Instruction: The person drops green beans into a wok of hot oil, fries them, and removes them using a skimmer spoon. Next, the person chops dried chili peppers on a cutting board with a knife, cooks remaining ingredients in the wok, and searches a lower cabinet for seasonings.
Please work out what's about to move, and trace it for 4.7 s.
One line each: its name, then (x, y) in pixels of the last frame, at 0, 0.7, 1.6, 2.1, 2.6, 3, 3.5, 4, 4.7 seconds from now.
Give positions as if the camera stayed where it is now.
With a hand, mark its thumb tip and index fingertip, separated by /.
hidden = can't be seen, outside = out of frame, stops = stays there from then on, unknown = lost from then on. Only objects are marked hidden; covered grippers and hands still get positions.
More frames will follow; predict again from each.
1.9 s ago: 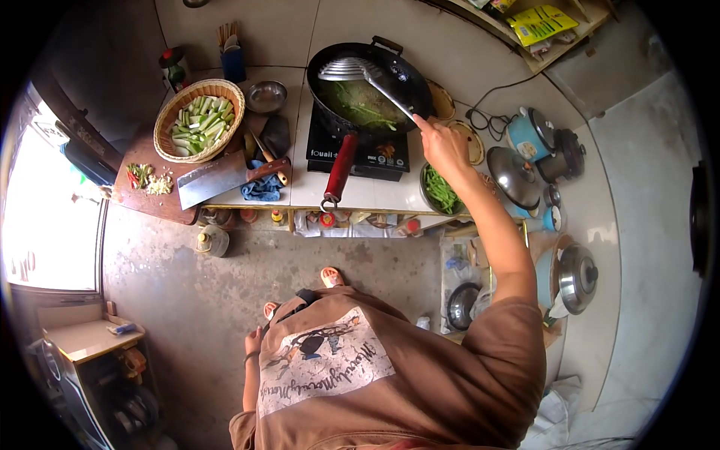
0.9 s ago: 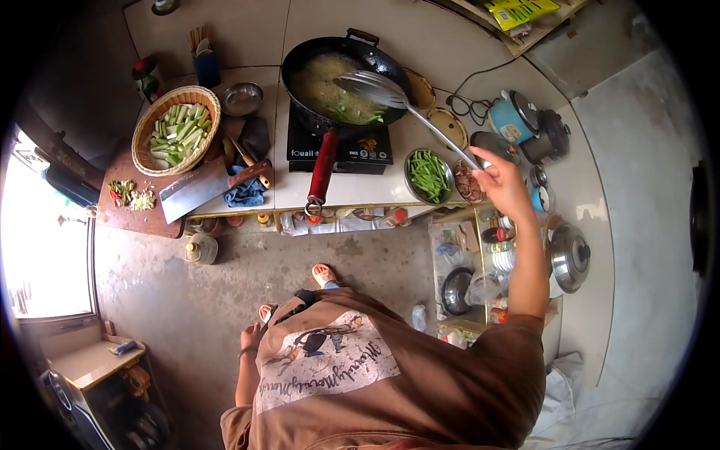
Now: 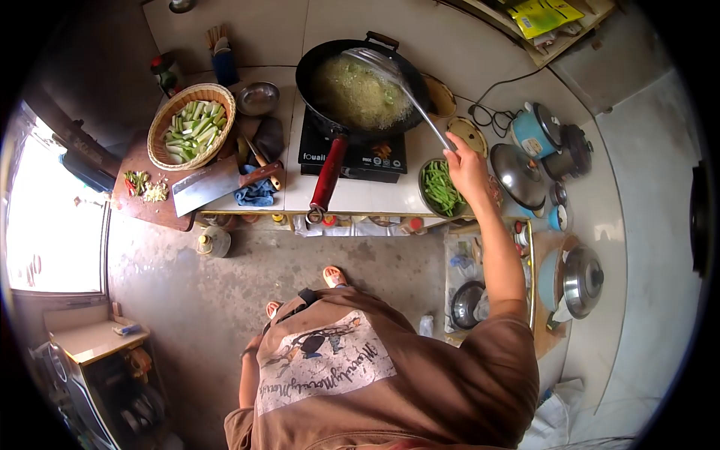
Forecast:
metal skimmer spoon: (396, 77) (393, 96) (366, 74) (377, 95) (416, 75) (387, 88) (382, 86) (358, 75) (411, 137)
batch of green beans: (366, 92) (366, 95) (319, 95) (350, 100) (353, 94) (349, 96) (340, 92) (339, 108) (339, 108)
right hand: (447, 152)/(448, 135) (437, 151)/(430, 144) (423, 151)/(418, 144) (429, 166)/(428, 149) (453, 139)/(452, 128) (428, 145)/(423, 137) (433, 156)/(428, 141) (411, 142)/(410, 128) (329, 278)/(325, 266)

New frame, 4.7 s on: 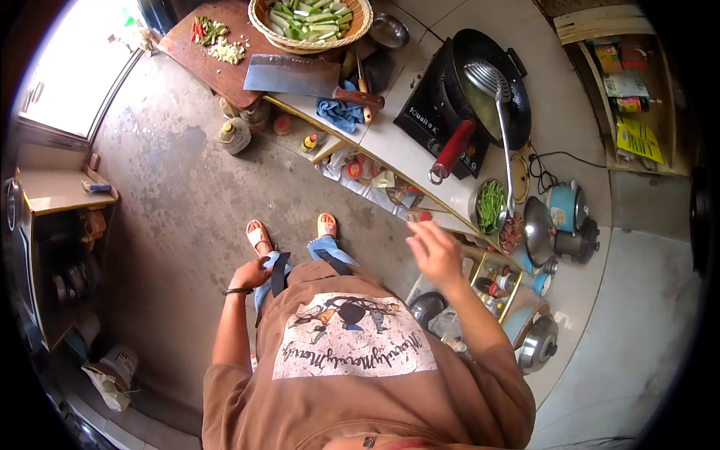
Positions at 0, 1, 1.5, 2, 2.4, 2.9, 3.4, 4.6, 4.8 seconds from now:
clear plastic bag: hidden (339, 161) (352, 157) (355, 155) (358, 155) (352, 157) stops
left hand: (273, 269)/(268, 259) (318, 247)/(310, 245) (322, 277)/(316, 280) stops
right hand: (411, 240)/(415, 226) (349, 155)/(348, 152) (359, 137)/(359, 132) (353, 132)/(354, 126) (358, 130)/(358, 125) (357, 137)/(359, 129) (356, 131)/(356, 124) (365, 133)/(368, 129) (365, 135)/(365, 130)

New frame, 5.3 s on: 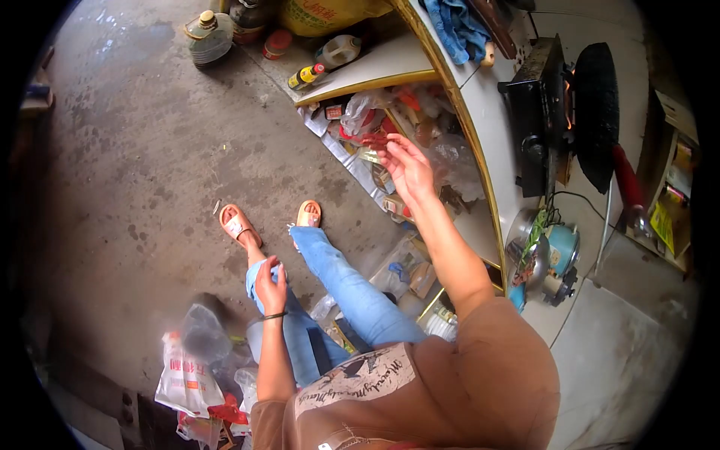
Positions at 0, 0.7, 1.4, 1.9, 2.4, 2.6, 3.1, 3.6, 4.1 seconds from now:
cleaver with wooden handle: (495, 28) (495, 28) (495, 28) (495, 28) outside outside outside outside outside
bunch of dried red chili peppers: (378, 141) (62, 90) hidden hidden hidden hidden hidden hidden hidden

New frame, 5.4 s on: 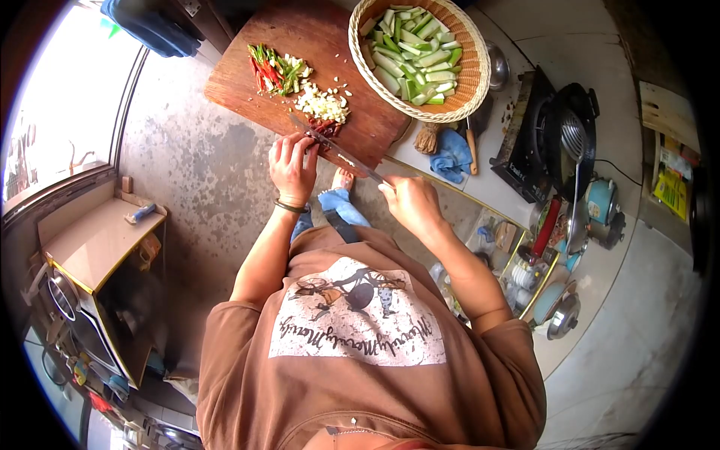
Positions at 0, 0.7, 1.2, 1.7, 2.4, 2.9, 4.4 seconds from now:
metal skimmer spoon: (577, 159) (577, 159) (577, 159) (577, 159) (577, 159) (577, 159) (597, 188)
cleaver with wooden handle: (341, 152) (342, 158) (387, 133) (412, 155) (419, 134) stops
left hand: (316, 146)/(310, 140) (313, 144)/(313, 141) (366, 169)/(372, 156) (343, 131)/(339, 125) (332, 225)/(329, 224) (335, 260)/(326, 254) (379, 246)/(371, 246)
right hand: (386, 187)/(390, 187) (378, 176)/(377, 170) (426, 177)/(430, 181) (454, 177)/(454, 169) (443, 164)/(461, 140) (453, 173)/(470, 155) (596, 267)/(598, 258)

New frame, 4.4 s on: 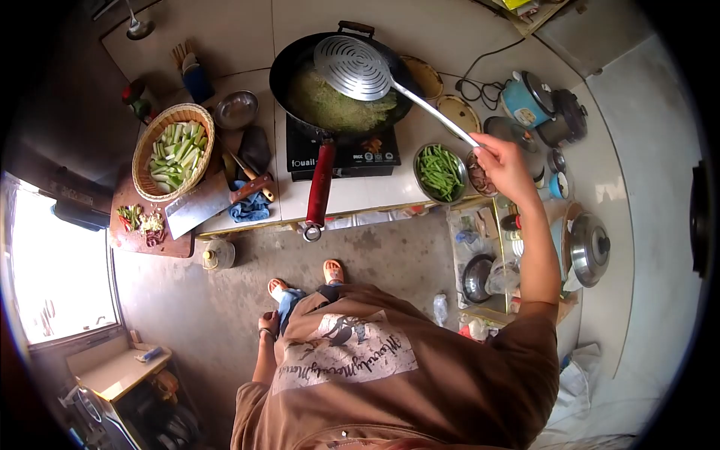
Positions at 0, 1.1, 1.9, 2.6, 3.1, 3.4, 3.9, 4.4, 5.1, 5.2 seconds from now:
metal skimmer spoon: (384, 80) (390, 85) (362, 72) (339, 93) (369, 79) (391, 51) (359, 65) (396, 69) (391, 90) (381, 94)
batch of green beans: (343, 107) (347, 94) (308, 79) (302, 108) (346, 99) (344, 84) (346, 88) (341, 87) (346, 83) (338, 87)
left hand: (277, 310)/(276, 313) (259, 300)/(260, 304) (257, 306)/(256, 310) (260, 307)/(260, 311) (263, 303)/(262, 306) (260, 302)/(262, 306) (262, 305)/(260, 310) (263, 300)/(260, 302) stops
right hand: (476, 151)/(470, 137) (446, 145)/(446, 129) (438, 141)/(433, 129) (424, 159)/(419, 140) (447, 140)/(441, 121) (461, 115)/(459, 101) (440, 121)/(436, 107) (474, 142)/(475, 124) (468, 135)/(463, 127) (458, 137)/(452, 127)

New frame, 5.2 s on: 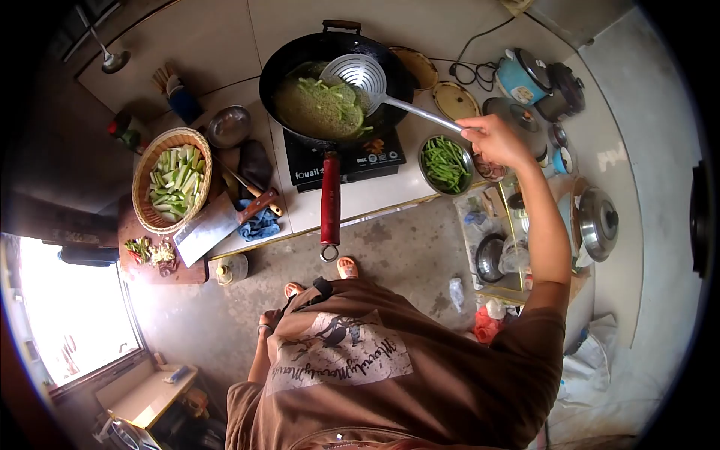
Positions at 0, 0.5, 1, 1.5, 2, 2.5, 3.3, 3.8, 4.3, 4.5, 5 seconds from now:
metal skimmer spoon: (378, 94) (346, 105) (341, 106) (359, 98) (380, 95) (382, 86) (374, 93) (388, 93) (394, 63) (393, 62) (390, 75)
batch of green beans: (335, 99) (308, 96) (306, 92) (331, 76) (356, 71) (355, 62) (349, 76) (362, 77) (369, 45) (368, 43) (365, 59)
left hand: (282, 310)/(278, 313) (279, 313)/(276, 317) (278, 313)/(277, 316) (282, 313)/(281, 315) (325, 257)/(322, 255) (355, 183)/(362, 194) (354, 182)/(361, 190) (363, 188)/(368, 194) (358, 175)/(365, 185) (356, 173)/(363, 186) (351, 180)/(345, 189)
right hand: (464, 135)/(457, 125) (428, 151)/(419, 142) (408, 159)/(398, 151) (427, 164)/(414, 157) (441, 167)/(434, 155) (449, 158)/(440, 142) (441, 155)/(431, 145) (458, 149)/(445, 143) (465, 131)/(452, 122) (465, 128)/(452, 119) (459, 134)/(446, 127)

